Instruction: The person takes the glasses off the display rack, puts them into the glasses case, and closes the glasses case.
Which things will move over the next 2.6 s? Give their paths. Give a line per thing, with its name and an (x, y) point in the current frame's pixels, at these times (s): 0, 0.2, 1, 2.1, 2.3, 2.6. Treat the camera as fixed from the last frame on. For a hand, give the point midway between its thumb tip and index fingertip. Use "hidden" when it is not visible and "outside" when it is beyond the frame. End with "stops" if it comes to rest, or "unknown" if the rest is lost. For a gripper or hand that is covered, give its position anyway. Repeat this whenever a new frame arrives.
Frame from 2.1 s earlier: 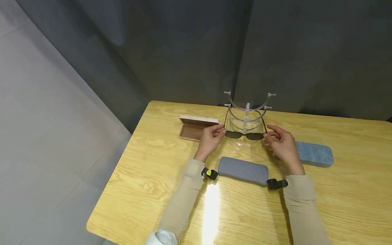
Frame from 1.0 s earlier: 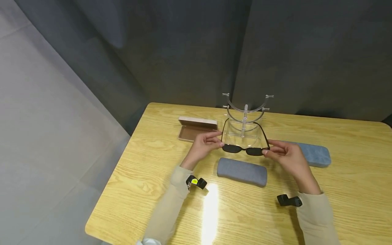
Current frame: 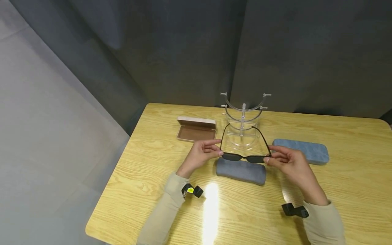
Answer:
black sunglasses: (244, 157) (245, 158) (241, 158) (210, 151) (205, 147) (199, 139)
left hand: (227, 146) (227, 147) (226, 147) (202, 144) (196, 141) (190, 132)
right hand: (269, 151) (270, 151) (264, 157) (231, 149) (226, 146) (220, 136)

